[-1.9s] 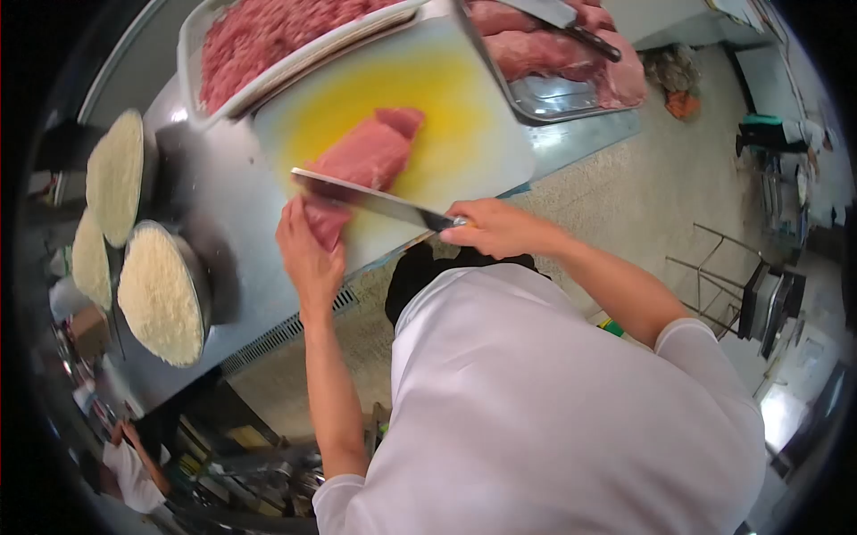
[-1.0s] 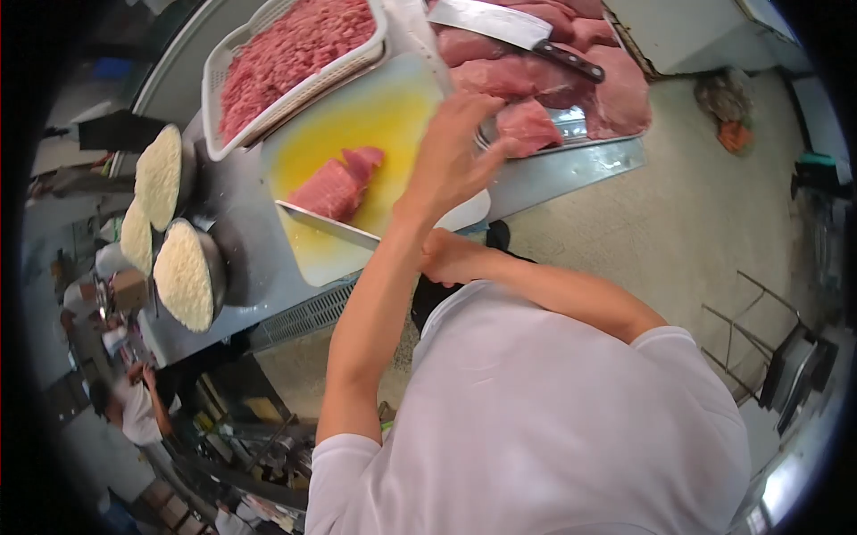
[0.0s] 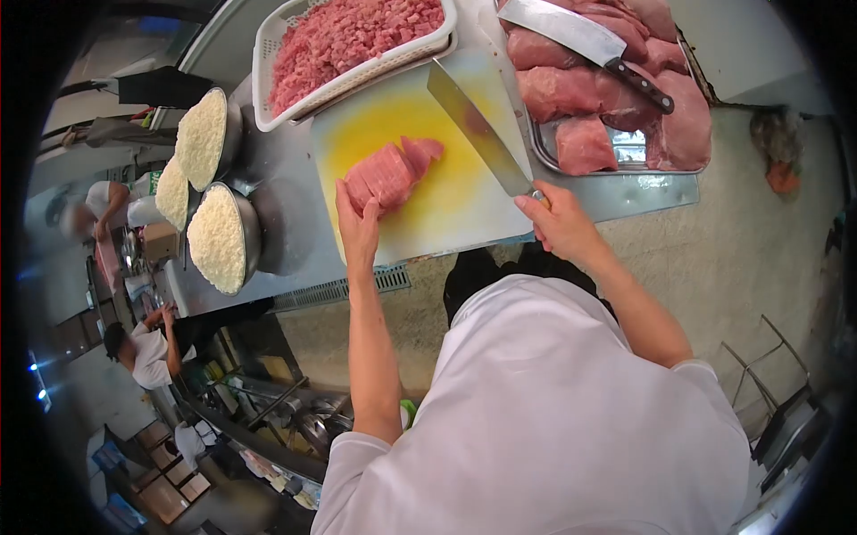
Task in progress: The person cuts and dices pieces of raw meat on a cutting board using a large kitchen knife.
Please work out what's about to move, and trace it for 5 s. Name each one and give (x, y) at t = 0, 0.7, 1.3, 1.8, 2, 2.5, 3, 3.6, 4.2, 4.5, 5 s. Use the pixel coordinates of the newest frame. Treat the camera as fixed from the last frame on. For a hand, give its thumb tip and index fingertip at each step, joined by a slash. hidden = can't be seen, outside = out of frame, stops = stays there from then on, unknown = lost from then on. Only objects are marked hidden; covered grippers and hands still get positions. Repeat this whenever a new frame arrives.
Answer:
large knife with yellow handle: (491, 146) (483, 148) (475, 149) (477, 143) (472, 145) (465, 148) (378, 193) (401, 184) (493, 177) (497, 178) (508, 172)
oval slab of raw meat: hidden hidden hidden hidden hidden (379, 177) (379, 176) (349, 195) (346, 201) stops
sliced portion of raw meat: (390, 174) (386, 171) (390, 169) (399, 162) (397, 162) (384, 168) (384, 168) (384, 168) (411, 168) (422, 165) (433, 157)
left hand: (373, 197)/(340, 179) (336, 124)/(308, 112) (392, 190)/(359, 158) (392, 179)/(354, 153) (396, 176)/(367, 158) (380, 171)/(355, 159) (369, 177)/(349, 162) (329, 193)/(316, 176) (402, 174)/(437, 140) (411, 186)/(431, 152) (439, 166)/(438, 129)
right hand: (518, 199)/(520, 194) (496, 209)/(512, 211) (489, 205)/(506, 202) (495, 201)/(507, 194) (493, 200)/(504, 195) (484, 203)/(498, 206) (397, 254)/(407, 253) (416, 247)/(422, 242) (491, 242)/(503, 232) (498, 240)/(508, 248) (516, 229)/(527, 248)

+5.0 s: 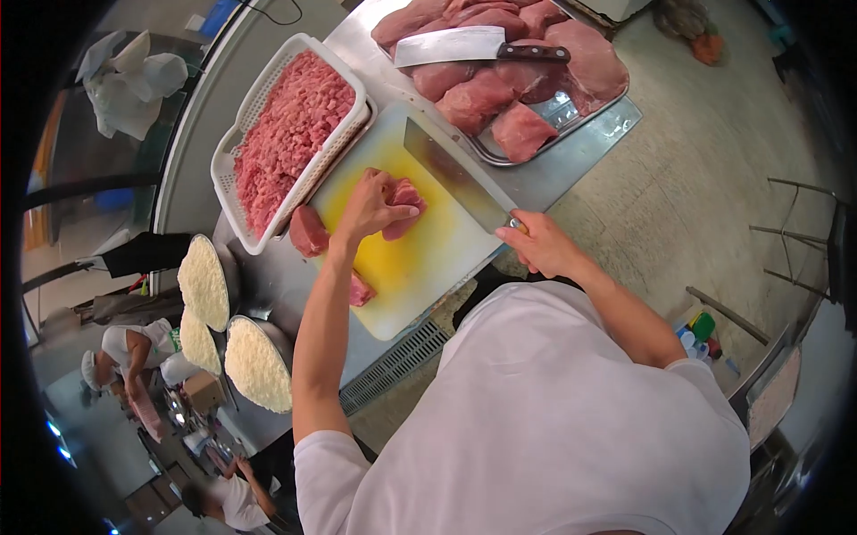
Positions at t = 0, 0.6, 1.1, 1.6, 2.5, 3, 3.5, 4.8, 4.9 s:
large knife with yellow handle: (467, 187) (464, 185) (434, 198) (402, 229) (384, 226) (360, 229) (370, 223) (387, 244) (366, 237)
sliced portion of raw meat: (402, 207) (408, 206) (395, 233) (376, 242) (370, 233) (367, 231) (371, 237) (363, 231) (363, 228)
left hand: (412, 214)/(397, 185) (421, 216)/(404, 191) (409, 249)/(402, 227) (396, 239)/(389, 227) (397, 236)/(389, 222) (397, 236)/(389, 225) (395, 242)/(388, 234) (393, 252)/(388, 245) (391, 249)/(386, 242)
right hand: (499, 230)/(517, 241) (498, 225)/(512, 236) (473, 242)/(488, 233) (453, 266)/(467, 254) (422, 256)/(429, 236) (403, 258)/(412, 239) (412, 251)/(429, 238) (430, 281)/(443, 266) (411, 268)/(417, 249)

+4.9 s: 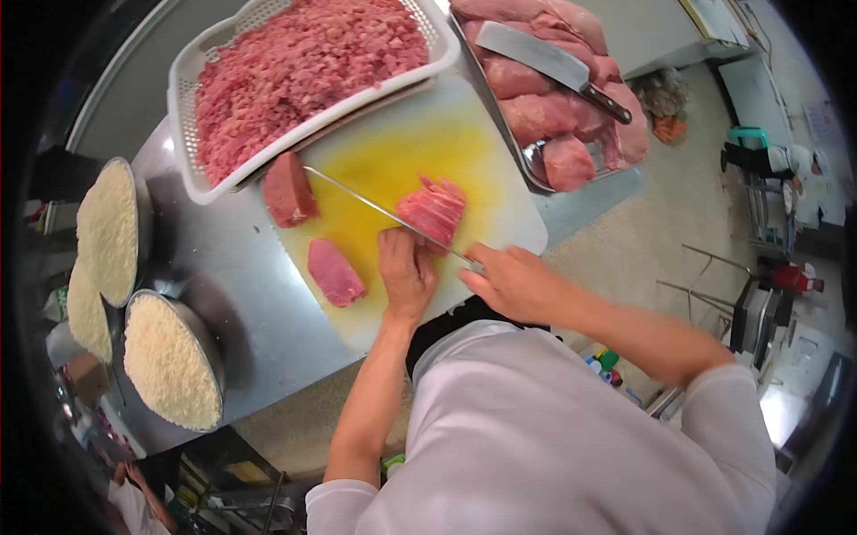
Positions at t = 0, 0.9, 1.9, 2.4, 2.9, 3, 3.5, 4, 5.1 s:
large knife with yellow handle: (402, 222) (426, 242) (506, 196) (487, 193) (465, 227) (473, 211) (503, 203) (492, 191) (474, 188)
sliced portion of raw meat: (430, 213) (431, 214) (435, 212) (436, 206) (423, 212) (422, 209) (458, 206) (457, 211) (460, 201)
left hand: (417, 245)/(420, 235) (415, 249)/(418, 239) (399, 188)/(378, 188) (423, 200)/(376, 203) (428, 195)/(388, 195) (427, 199)/(391, 199) (474, 228)/(450, 184) (466, 226)/(451, 186) (453, 202)/(444, 185)
right hand: (465, 276)/(469, 254) (483, 302)/(498, 294) (533, 252)/(541, 247) (518, 252)/(521, 242) (474, 298)/(472, 294) (504, 267)/(503, 263) (536, 248)/(531, 233) (532, 245)/(527, 236) (521, 250)/(527, 251)

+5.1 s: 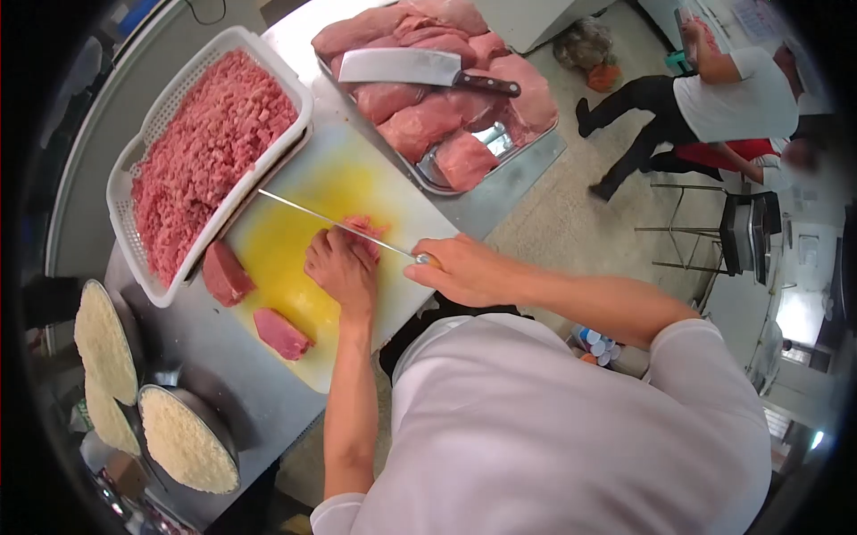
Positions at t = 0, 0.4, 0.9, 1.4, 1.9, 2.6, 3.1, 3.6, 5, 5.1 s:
large knife with yellow handle: (352, 230) (348, 233) (350, 241) (352, 237) (327, 235) (335, 237) (340, 241) (336, 260) (316, 276) (305, 261)
left hand: (354, 241)/(341, 229) (346, 245)/(334, 235) (350, 233)/(332, 224) (370, 262)/(319, 241) (341, 245)/(323, 240) (346, 247)/(336, 239) (324, 251)/(321, 250) (324, 262)/(318, 253) (316, 270)/(318, 266) (318, 269)/(318, 266)
right hand: (409, 273)/(426, 268) (404, 280)/(420, 275) (398, 285)/(402, 274) (408, 274)/(424, 270) (381, 263)/(391, 255) (380, 276)/(395, 271) (388, 287)/(412, 293) (391, 305)/(415, 302) (366, 316)/(386, 309) (354, 298)/(374, 287)

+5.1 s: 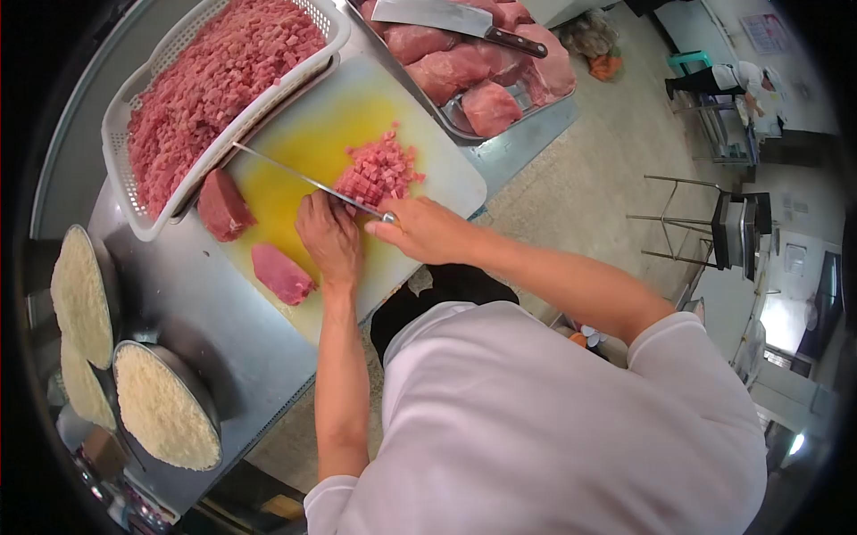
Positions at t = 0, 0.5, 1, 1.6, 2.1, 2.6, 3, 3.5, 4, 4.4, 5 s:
large knife with yellow handle: (321, 187) (345, 191) (335, 192) (320, 193) (319, 208) (311, 216) (319, 221) (315, 223) (340, 216) (351, 239) (420, 187)
sliced portion of raw meat: (376, 175) (378, 177) (378, 176) (377, 178) (377, 178) (377, 178) (377, 178) (377, 178) (377, 178) (393, 163) (385, 189)
left hand: (333, 198)/(333, 196) (337, 218)/(327, 205) (335, 207)/(331, 203) (350, 239)/(345, 233) (356, 242)/(346, 230) (349, 253)/(347, 235) (348, 255)/(346, 242) (349, 259)/(345, 249) (348, 239)/(348, 229) (416, 170)/(379, 135) (441, 224)/(407, 175)
right hand: (374, 229)/(393, 222) (406, 236)/(430, 239) (395, 232)/(415, 233) (389, 221)/(385, 216) (384, 238)/(393, 242) (372, 256)/(382, 252) (376, 258)/(390, 249) (373, 266)/(386, 268) (400, 256)/(404, 255) (466, 249)/(461, 233) (457, 262)/(453, 236)

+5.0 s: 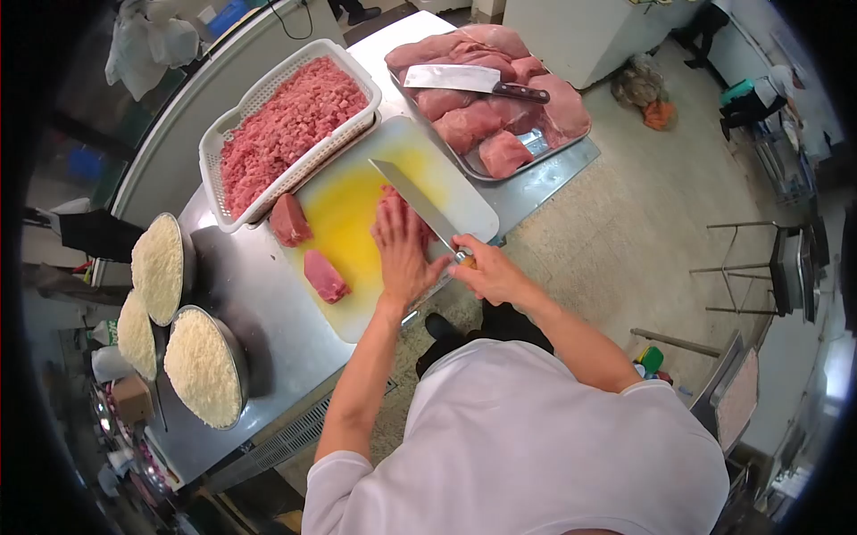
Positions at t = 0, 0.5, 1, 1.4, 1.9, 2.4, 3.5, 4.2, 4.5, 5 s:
large knife with yellow handle: (423, 211) (425, 234) (392, 175) (457, 193) (435, 215) (397, 213) (415, 208) (385, 206) (364, 204) (363, 199)
oval slab of raw meat: (324, 277) (324, 277) (324, 277) (324, 277) (324, 277) (324, 277) (397, 220) (391, 222) (379, 217) (382, 211)
sliced portion of raw meat: (408, 218) (398, 204) (353, 140) hidden hidden hidden hidden hidden hidden hidden
left hand: (448, 246)/(416, 203) (423, 203)/(400, 184) (370, 130)/(353, 112) (355, 175)/(336, 165) (415, 195)/(391, 175) (251, 96)/(247, 97) (378, 225)/(368, 209) (378, 229)/(372, 209) (367, 226)/(362, 206) (365, 227)/(361, 214)
right hand: (451, 272)/(454, 254) (441, 264)/(441, 271) (416, 208)/(409, 220) (494, 240)/(484, 238) (460, 254)/(456, 250) (439, 265)/(431, 258) (463, 235)/(466, 235) (429, 235)/(447, 233) (405, 231)/(418, 227) (403, 230)/(427, 232)

